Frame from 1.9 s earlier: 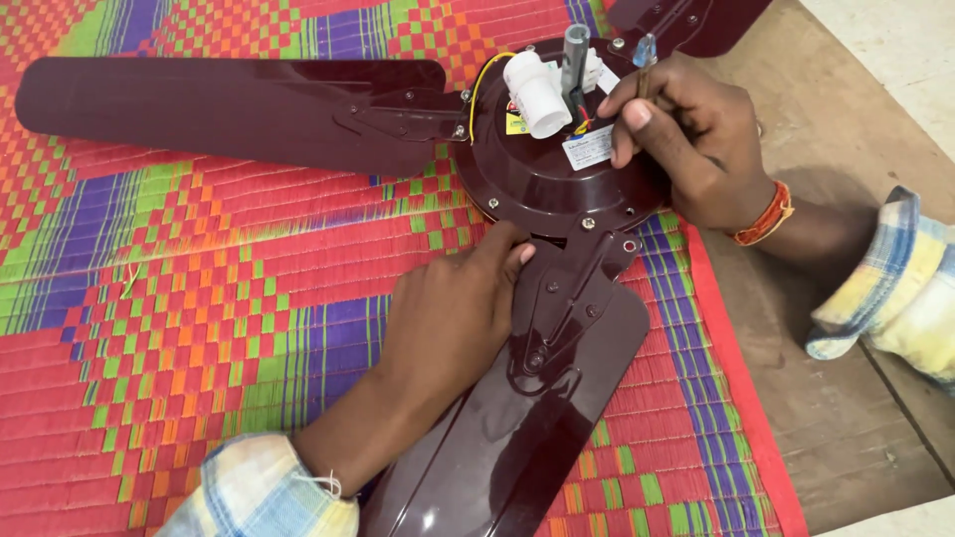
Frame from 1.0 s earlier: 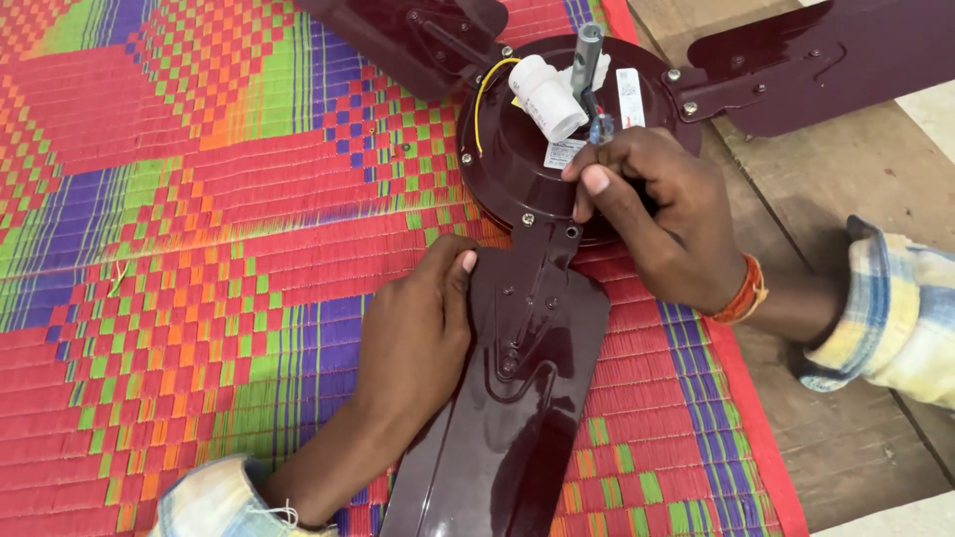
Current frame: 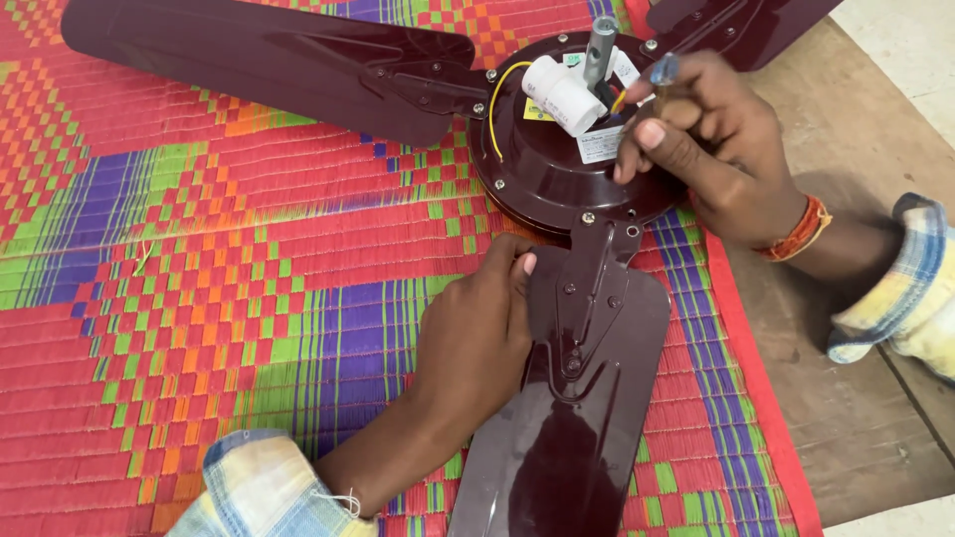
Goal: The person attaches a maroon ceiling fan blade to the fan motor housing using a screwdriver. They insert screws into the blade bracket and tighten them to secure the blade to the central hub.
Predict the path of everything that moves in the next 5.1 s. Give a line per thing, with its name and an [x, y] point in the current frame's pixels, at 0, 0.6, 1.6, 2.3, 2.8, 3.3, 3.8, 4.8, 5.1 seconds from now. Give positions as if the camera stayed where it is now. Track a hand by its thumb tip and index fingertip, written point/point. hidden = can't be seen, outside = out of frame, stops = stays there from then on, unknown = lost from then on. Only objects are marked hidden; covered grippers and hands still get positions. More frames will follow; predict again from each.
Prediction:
small blue-capped screwdriver: [655, 90] [600, 176] [611, 174] [601, 184] [608, 190] [600, 191] [603, 193] [589, 185] [591, 178]
left hand: [526, 265]/[522, 259] [531, 264]/[531, 235] [618, 177]/[642, 154] [606, 179]/[619, 163] [619, 180]/[622, 174] [618, 188]/[612, 180] [632, 186]/[593, 194] [611, 185]/[615, 171] [603, 183]/[622, 164]
right hand: [657, 132]/[648, 107] [609, 199]/[611, 181] [613, 210]/[628, 150] [593, 220]/[601, 191] [597, 210]/[606, 195] [604, 205]/[604, 185] [618, 197]/[593, 191] [591, 214]/[592, 181] [585, 213]/[589, 186]

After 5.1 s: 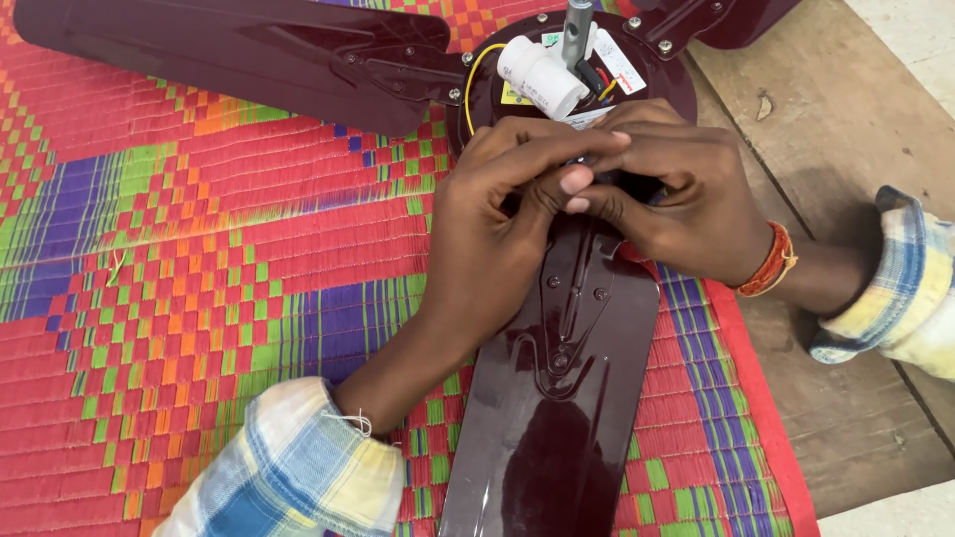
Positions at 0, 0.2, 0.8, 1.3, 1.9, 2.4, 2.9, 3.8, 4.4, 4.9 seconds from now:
small blue-capped screwdriver: [579, 164] [581, 167] [608, 201] [638, 230] [630, 186] [622, 173] [613, 176] [597, 171] [582, 161] [589, 166]
left hand: [591, 170]/[611, 149] [585, 170]/[607, 155] [626, 208]/[624, 189] [648, 235]/[645, 219] [637, 186]/[632, 176] [630, 167]/[626, 163] [654, 191]/[593, 179] [650, 177]/[562, 185] [618, 165]/[601, 158] [637, 187]/[582, 158]
right hand: [573, 201]/[576, 172] [574, 198]/[574, 173] [607, 193]/[601, 186] [602, 234]/[615, 200] [610, 195]/[621, 187] [609, 192]/[589, 175] [606, 192]/[588, 181] [611, 179]/[583, 168] [592, 174]/[593, 187] [605, 188]/[579, 181]

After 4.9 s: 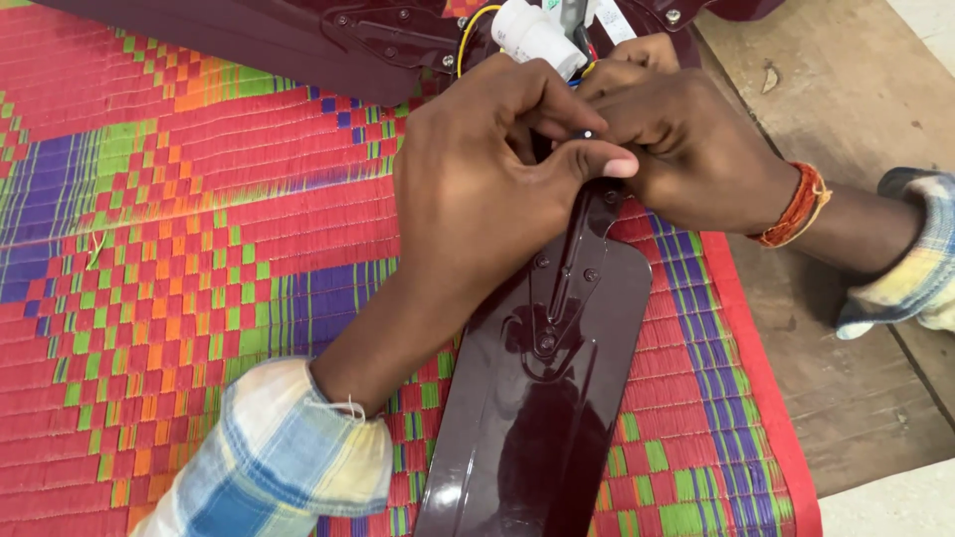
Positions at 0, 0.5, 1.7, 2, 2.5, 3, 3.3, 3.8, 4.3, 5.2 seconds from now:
left hand: [635, 157]/[577, 127] [618, 145]/[589, 120] [597, 128]/[604, 110] [601, 140]/[592, 130] [636, 154]/[560, 146] [640, 141]/[543, 147] [641, 147]/[533, 148] [638, 149]/[558, 138] [595, 148]/[635, 132] [602, 139]/[584, 126]
right hand: [603, 162]/[575, 155] [588, 161]/[580, 150] [575, 162]/[575, 144] [569, 169]/[591, 152] [603, 157]/[580, 160] [583, 168]/[595, 146] [602, 152]/[595, 139] [598, 141]/[581, 136] [601, 144]/[585, 157] [577, 160]/[596, 144]

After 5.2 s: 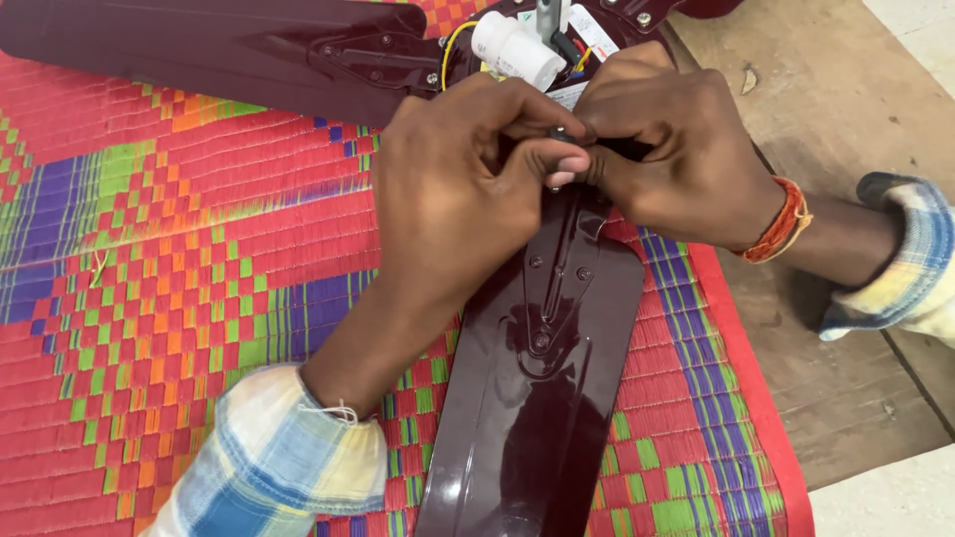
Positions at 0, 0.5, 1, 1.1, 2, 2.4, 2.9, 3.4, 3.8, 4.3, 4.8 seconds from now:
small blue-capped screwdriver: [560, 136] [559, 130] [565, 119] [567, 113] [562, 113] [560, 113] [557, 117] [569, 115] [560, 113] [554, 135] [560, 123]
small silver screw: [555, 188] hidden hidden hidden [553, 170] [554, 170] [551, 164] hidden hidden hidden hidden
left hand: [580, 144]/[563, 131] [632, 125]/[522, 128] [635, 122]/[535, 105] [601, 115]/[564, 82] [563, 115]/[591, 88] [578, 127]/[584, 63] [549, 122]/[551, 102] [566, 130]/[562, 110] [560, 133]/[546, 109] [577, 155]/[560, 126] [582, 155]/[540, 133]
right hand: [561, 165]/[578, 149] [611, 143]/[568, 143] [579, 133]/[579, 128] [595, 135]/[578, 131] [561, 150]/[556, 128] [555, 155]/[566, 126] [562, 148]/[567, 119] [553, 162]/[554, 136] [554, 162]/[568, 132] [560, 166]/[549, 138] [560, 165]/[564, 138]

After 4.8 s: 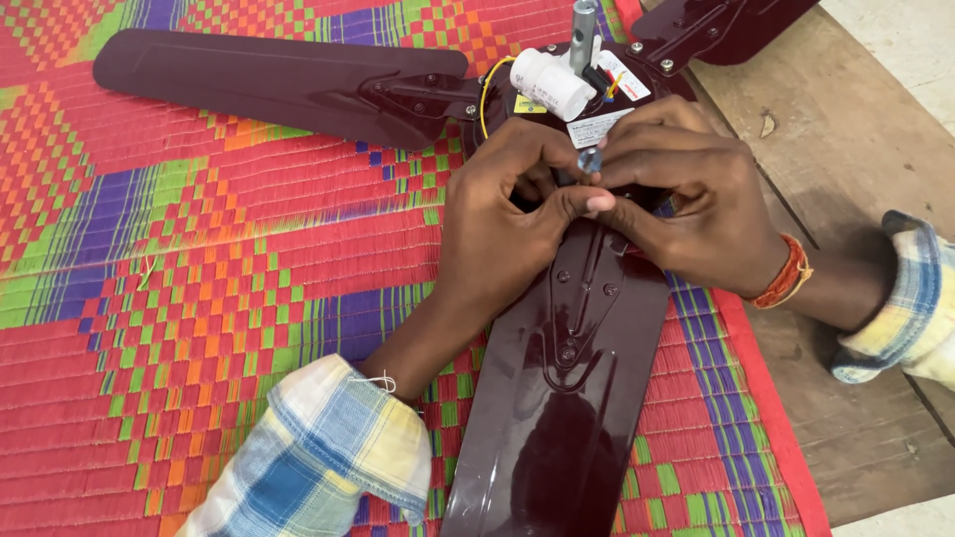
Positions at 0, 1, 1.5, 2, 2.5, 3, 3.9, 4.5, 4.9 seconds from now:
small blue-capped screwdriver: [589, 169] [567, 172] [495, 154] [501, 159] [505, 160] [507, 162] [481, 175] [352, 281] [319, 320]
small silver screw: hidden hidden hidden [584, 200] [585, 206] [406, 357] stops
left hand: [608, 197]/[571, 176] [612, 199]/[593, 178] [521, 152]/[525, 175] [525, 152]/[531, 177] [530, 153]/[533, 179] [529, 155]/[532, 180] [505, 170]/[511, 188] [373, 287]/[387, 265] [322, 330]/[332, 297]
right hand: [588, 204]/[592, 181] [591, 204]/[583, 177] [578, 211]/[590, 185] [579, 216]/[598, 180] [597, 215]/[583, 198] [589, 226]/[580, 192] [610, 247]/[585, 250] [537, 330]/[514, 323] [428, 307]/[419, 300]

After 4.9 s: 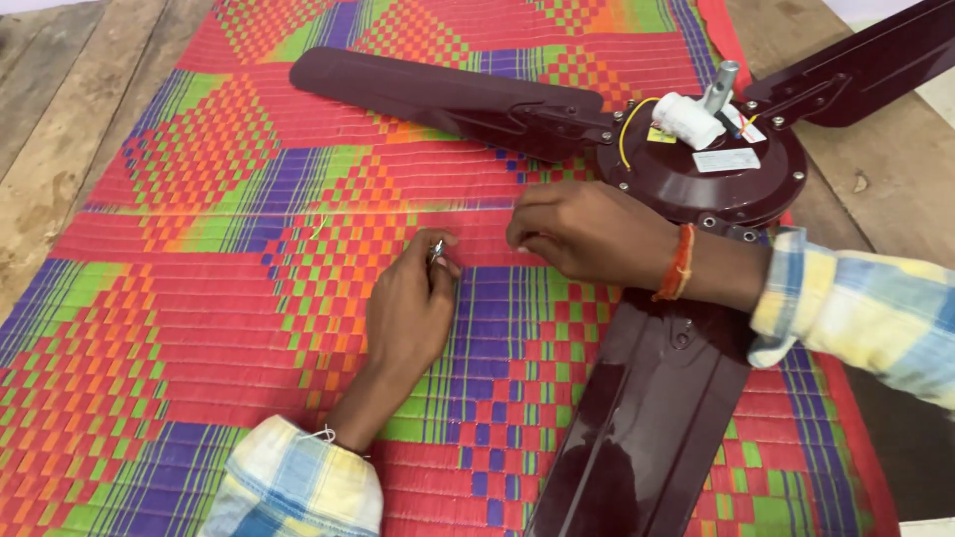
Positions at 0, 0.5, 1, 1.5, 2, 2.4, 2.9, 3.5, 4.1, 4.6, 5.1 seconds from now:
maroon fan blade: [651, 418] [651, 418] [600, 419] [583, 383] [600, 353] [537, 312] [431, 331] [385, 363] [381, 368] [385, 362] [375, 360]
small blue-capped screwdriver: [437, 254] [518, 349] hidden hidden hidden hidden hidden hidden hidden hidden hidden
left hand: [440, 260]/[449, 239] [530, 354]/[533, 349] [568, 352]/[560, 372] [545, 368]/[533, 354] [491, 365]/[488, 365] [428, 329]/[418, 360] [321, 375]/[313, 423] [295, 394]/[294, 421] [317, 406]/[287, 388] [335, 401]/[275, 355] [333, 386]/[286, 347]
right hand: [525, 248]/[519, 241] [607, 275]/[599, 249] [629, 287]/[622, 263] [668, 210]/[679, 212] [751, 140]/[742, 152] [649, 75]/[683, 102] [480, 127]/[491, 121] [403, 180]/[415, 179] [389, 206]/[398, 193] [390, 207]/[402, 193] [384, 200]/[402, 188]

